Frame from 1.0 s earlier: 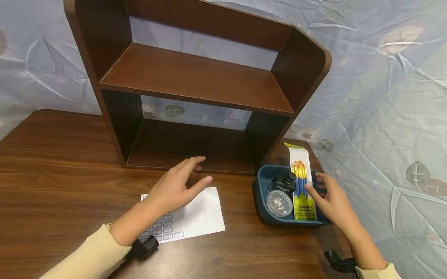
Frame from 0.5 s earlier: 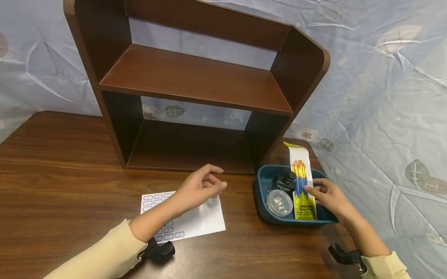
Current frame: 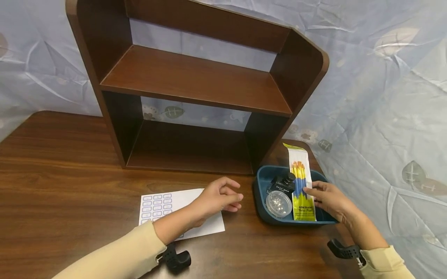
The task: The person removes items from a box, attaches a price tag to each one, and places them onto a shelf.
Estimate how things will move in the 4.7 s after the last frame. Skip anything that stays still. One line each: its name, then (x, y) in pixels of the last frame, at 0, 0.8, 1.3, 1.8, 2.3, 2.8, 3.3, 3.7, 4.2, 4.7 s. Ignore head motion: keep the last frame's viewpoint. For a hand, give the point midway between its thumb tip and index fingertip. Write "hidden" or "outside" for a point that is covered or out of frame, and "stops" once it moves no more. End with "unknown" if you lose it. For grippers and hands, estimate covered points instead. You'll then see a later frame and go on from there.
pack of artist paintbrushes: (300, 184) (300, 184) (300, 184) (301, 183) (304, 181) (312, 173) (318, 169) (317, 172) (307, 180) (292, 192)
left hand: (239, 192) (259, 193) stops
right hand: (302, 188) (301, 188) (301, 187) (301, 186) (304, 183) (313, 176) (317, 173) (316, 175) (305, 184) (291, 195)

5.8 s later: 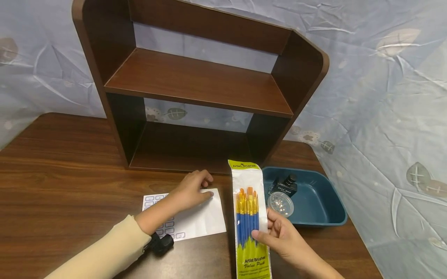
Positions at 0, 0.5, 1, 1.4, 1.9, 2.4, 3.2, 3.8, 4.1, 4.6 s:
pack of artist paintbrushes: (249, 221) (241, 226) (238, 225) (237, 225) (235, 225) (233, 225) (225, 228) (217, 226) stops
white sheet of price labels: (184, 216) (184, 216) (183, 216) (183, 216) (182, 216) (180, 217) (163, 207) (151, 197) (154, 193) (169, 181)
small blue-bordered price sticker: (180, 236) (180, 236) (180, 235) (181, 236) (183, 236) (184, 238) (173, 223) (164, 211) (168, 206) (185, 199)
left hand: (212, 188) (197, 193) (193, 197) (193, 195) (192, 195) (190, 193) (166, 178) (154, 164) (154, 162) (162, 158)
right hand: (251, 220) (244, 224) (239, 225) (238, 224) (237, 226) (234, 227) (228, 228) (224, 228) (227, 226) (233, 218)

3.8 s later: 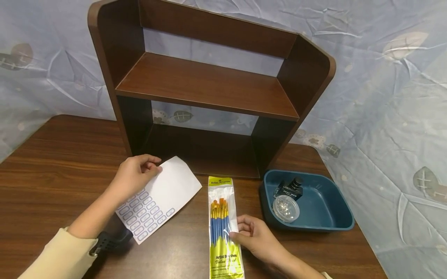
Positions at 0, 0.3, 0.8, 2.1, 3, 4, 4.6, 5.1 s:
white sheet of price labels: (159, 198) (161, 194) (176, 183) (211, 185) (215, 182) (211, 183) (208, 183) (208, 184)
small blue-bordered price sticker: (170, 212) (175, 207) (191, 200) (226, 205) (233, 193) (233, 188) stops
left hand: (161, 166) (161, 164) (169, 160) (203, 163) (207, 180) stops
right hand: (229, 229) (232, 227) (238, 220) (227, 190) (234, 181) (247, 174) (234, 182) (233, 185)

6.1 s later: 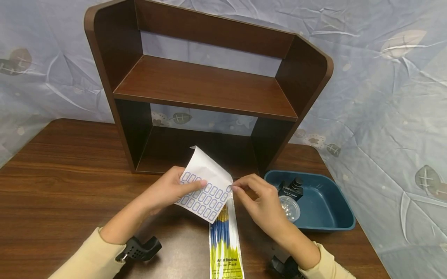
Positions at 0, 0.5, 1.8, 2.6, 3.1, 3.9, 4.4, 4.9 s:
white sheet of price labels: (205, 185) (203, 185) (173, 204) (160, 216) (158, 214) stops
small blue-bordered price sticker: (230, 188) (228, 190) (230, 193) (231, 195) (229, 197) (230, 200) (230, 201) (229, 204)
left hand: (204, 184) (203, 185) (176, 199) (156, 212) (148, 209) (145, 209) (147, 204) (173, 195)
right hand: (232, 189) (231, 189) (233, 193) (234, 196) (233, 197) (233, 199) (233, 201) (232, 205)

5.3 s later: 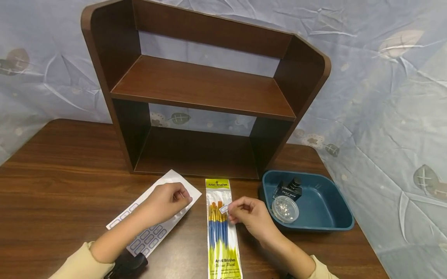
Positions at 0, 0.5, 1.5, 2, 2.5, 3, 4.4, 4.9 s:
left hand: (189, 200) (202, 206) (211, 206) (213, 210) stops

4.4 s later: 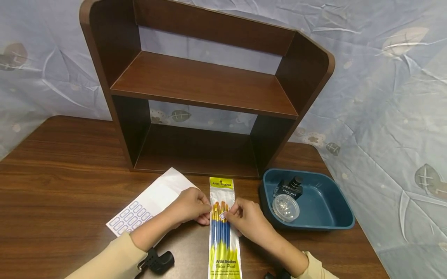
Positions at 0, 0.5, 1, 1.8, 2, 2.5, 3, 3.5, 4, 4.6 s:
pack of artist paintbrushes: (223, 228) (223, 228) (223, 228) (224, 227) (224, 225) (223, 220) (222, 211) (222, 206) (219, 192) (209, 167)
small blue-bordered price sticker: (223, 215) (224, 215) (225, 215) (225, 214) (225, 213) (224, 206) (223, 199) (223, 195) (219, 181) (210, 153)
left hand: (211, 210) (211, 210) (213, 211) (214, 209) (214, 208) (211, 201) (214, 196) (214, 198) (210, 185) (200, 159)
right hand: (227, 215) (230, 214) (230, 214) (232, 206) (233, 202) (229, 209) (229, 204) (229, 198) (226, 187) (216, 161)

